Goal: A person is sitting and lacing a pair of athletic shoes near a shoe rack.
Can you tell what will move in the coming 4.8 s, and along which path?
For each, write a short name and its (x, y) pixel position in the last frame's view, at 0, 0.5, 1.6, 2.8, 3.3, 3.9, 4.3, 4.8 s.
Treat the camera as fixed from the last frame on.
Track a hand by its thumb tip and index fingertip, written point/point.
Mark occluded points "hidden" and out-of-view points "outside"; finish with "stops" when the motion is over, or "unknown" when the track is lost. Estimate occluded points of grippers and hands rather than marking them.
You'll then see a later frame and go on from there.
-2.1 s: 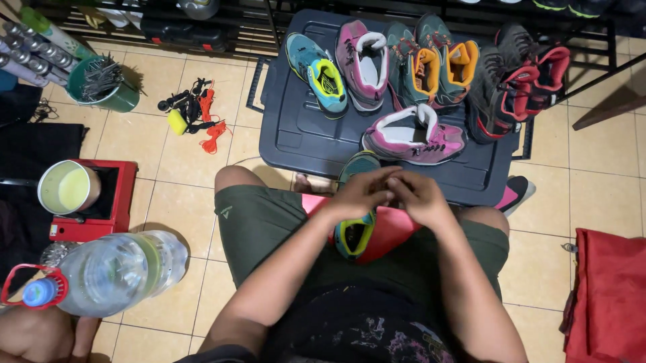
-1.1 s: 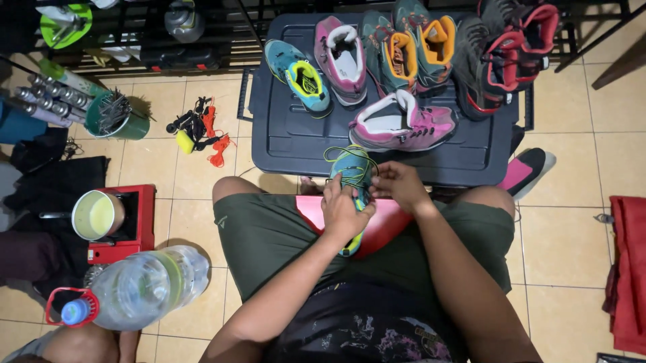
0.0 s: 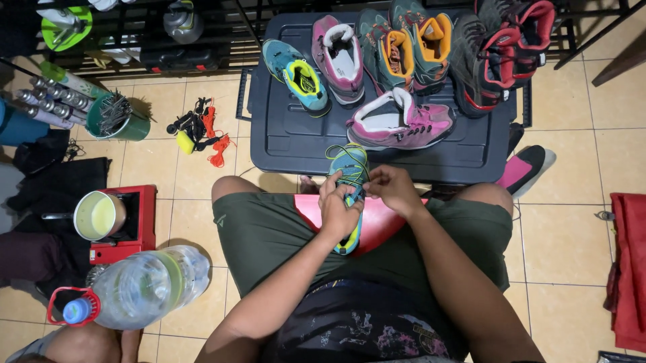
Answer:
neon yellow and black shoelace: (349, 167) (348, 164) (348, 170) (355, 178) (345, 180) (356, 178) (356, 174) (343, 176)
left hand: (362, 204)/(355, 195) (362, 197)/(356, 195) (357, 182)/(357, 183) (344, 180)/(345, 180) (321, 166)/(325, 149) (313, 150)/(308, 141) (329, 175)/(318, 170) (349, 205)/(335, 196)
right hand: (367, 188)/(368, 178) (365, 186)/(364, 179) (363, 200)/(360, 198) (370, 208)/(368, 195) (364, 196)/(366, 188) (408, 196)/(403, 192) (412, 155)/(432, 169) (343, 180)/(340, 174)

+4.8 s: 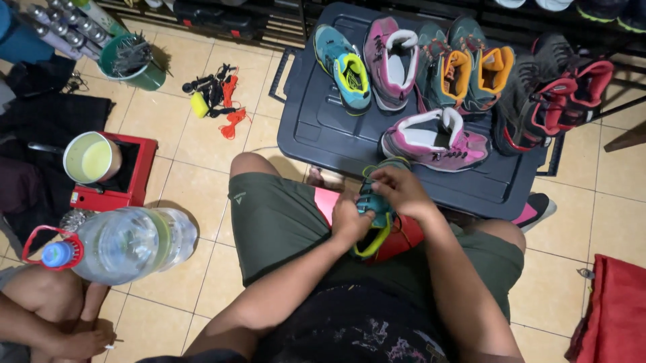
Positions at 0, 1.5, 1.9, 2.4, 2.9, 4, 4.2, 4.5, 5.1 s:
neon yellow and black shoelace: (376, 182) (381, 175) (378, 176) (376, 177) (372, 181) (373, 192) (370, 197) (373, 196) (398, 205)
left hand: (371, 211)/(359, 198) (371, 211)/(366, 203) (371, 209)/(365, 199) (371, 210)/(363, 200) (371, 212)/(361, 195) (333, 189)/(342, 206) (338, 200)/(344, 215) (352, 194)/(359, 205) (399, 195)/(416, 174)
right hand: (375, 186)/(372, 179) (373, 194)/(368, 197) (379, 196)/(375, 201) (373, 207)/(371, 205) (372, 210)/(370, 209) (394, 216)/(394, 214) (393, 224)/(394, 225) (396, 219)/(393, 211) (390, 201)/(387, 200)

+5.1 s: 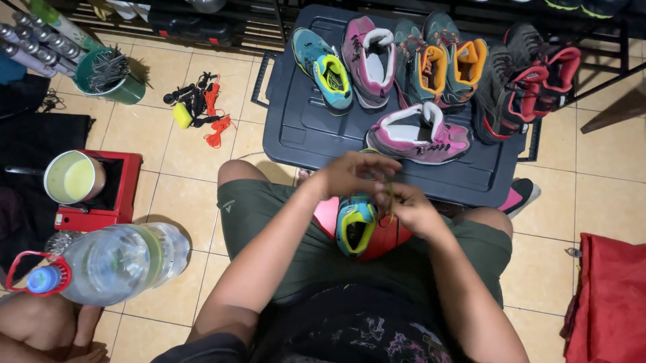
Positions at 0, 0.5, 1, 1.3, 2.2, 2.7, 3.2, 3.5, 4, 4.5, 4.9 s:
teal and neon yellow athletic shoe: (357, 213) (357, 213) (357, 213) (357, 213) (362, 203) (366, 201) (365, 202) (364, 203) (364, 201) stops
neon yellow and black shoelace: (384, 200) (389, 195) (367, 194) (365, 191) (362, 182) (360, 173) (361, 173) (361, 173) (359, 171) stops
left hand: (383, 190)/(397, 167) (366, 177)/(368, 168) (265, 153)/(259, 147) (331, 170)/(322, 143) (360, 179)/(352, 169) (378, 218)/(365, 206) (373, 215)/(368, 205) (373, 214)/(368, 204) (377, 216)/(368, 203) (373, 210)/(367, 207) (371, 205)/(369, 202)
right hand: (376, 196)/(373, 195) (432, 177)/(424, 175) (482, 177)/(475, 174) (412, 182)/(407, 175) (386, 211)/(384, 209) (378, 198)/(379, 188) (379, 198)/(381, 192) (377, 199)/(379, 196) (374, 205)/(377, 207) (373, 205)/(374, 203) (373, 202)/(373, 195)

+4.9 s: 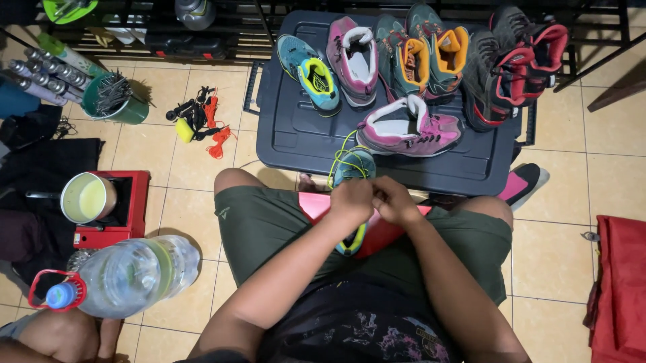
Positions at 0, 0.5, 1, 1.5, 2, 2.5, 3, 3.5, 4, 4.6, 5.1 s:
teal and neon yellow athletic shoe: (353, 197) (354, 190) (351, 205) (353, 201) (353, 202) (351, 202) (364, 192) (359, 224) (366, 215) (369, 211) (371, 221)
neon yellow and black shoelace: (348, 166) (349, 165) (357, 190) (364, 200) (354, 183) (374, 190) (439, 205) (358, 226) (352, 219) (357, 215) (362, 235)
left hand: (365, 201)/(364, 199) (374, 206)/(369, 205) (360, 185)/(363, 188) (339, 192)/(348, 184) (343, 186)/(345, 187) (349, 209)/(331, 183) (330, 212)/(337, 183) (323, 226)/(344, 203) (321, 224)/(337, 201) (321, 222)/(336, 200) (329, 228)/(344, 208)
right hand: (368, 199)/(367, 192) (371, 201)/(369, 197) (363, 209)/(362, 204) (423, 232)/(428, 252) (373, 204)/(374, 182) (466, 151)/(464, 138) (595, 158)/(594, 153) (364, 206)/(357, 198) (359, 209)/(356, 213) (355, 207)/(354, 210) (353, 212)/(347, 215)

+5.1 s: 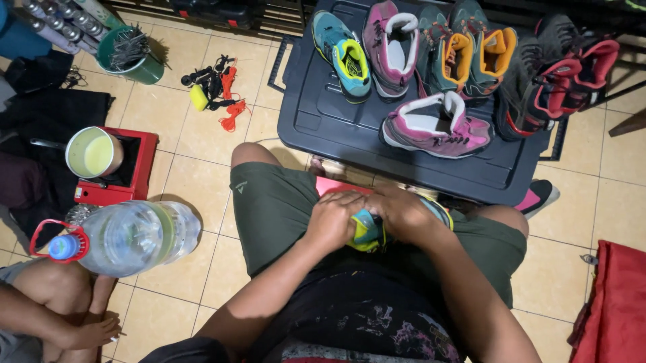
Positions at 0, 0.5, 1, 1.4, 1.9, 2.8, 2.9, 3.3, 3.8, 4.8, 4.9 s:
teal and neon yellow athletic shoe: (389, 217) (388, 212) (389, 213) (389, 213) (388, 214) (389, 214) (389, 214) (388, 215) (383, 218) (392, 166) (399, 164)
neon yellow and black shoelace: (382, 230) (381, 217) (381, 217) (382, 217) (381, 218) (381, 222) (380, 222) (380, 228) (383, 215) (391, 183) (395, 179)
left hand: (348, 218)/(365, 200) (347, 214)/(364, 193) (347, 214)/(365, 193) (347, 214)/(364, 193) (348, 214)/(366, 194) (347, 214)/(364, 193) (347, 214)/(364, 193) (348, 214)/(365, 193) (356, 208)/(371, 194) (344, 185)/(356, 158) (353, 190)/(362, 157)
right hand: (375, 205)/(368, 207) (385, 208)/(386, 213) (387, 200)/(387, 206) (388, 198)/(390, 200) (382, 202)/(386, 204) (382, 206)/(381, 210) (379, 207)/(378, 211) (375, 216)/(367, 209) (370, 208)/(378, 215) (447, 219)/(444, 219) (430, 230)/(428, 231)

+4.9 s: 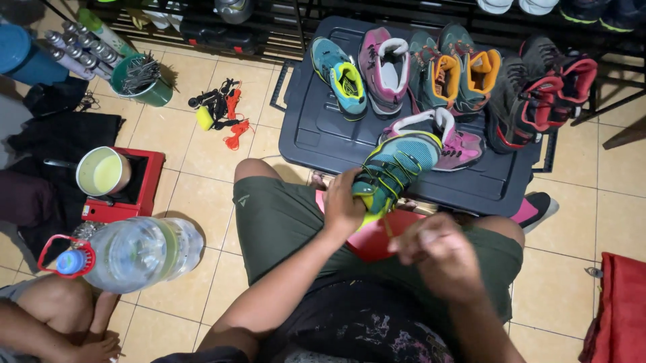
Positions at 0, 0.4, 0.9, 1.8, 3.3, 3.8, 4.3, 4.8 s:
teal and neon yellow athletic shoe: (394, 176) (389, 180) (379, 193) (351, 197) (362, 204) (367, 218) (399, 216) (398, 228)
neon yellow and black shoelace: (387, 188) (384, 186) (373, 202) (347, 213) (359, 203) (365, 211) (396, 214) (399, 219)
left hand: (351, 202)/(359, 171) (344, 209)/(355, 177) (368, 211)/(368, 190) (356, 211)/(360, 201) (341, 224)/(360, 202) (354, 232)/(364, 208) (370, 227)/(378, 191) (347, 213)/(379, 201)
right hand: (422, 235)/(419, 237) (415, 203)/(413, 200) (399, 208)/(398, 203) (420, 216)/(427, 195) (394, 220)/(392, 223) (408, 224)/(413, 223) (449, 176)/(452, 171) (454, 210)/(449, 203)

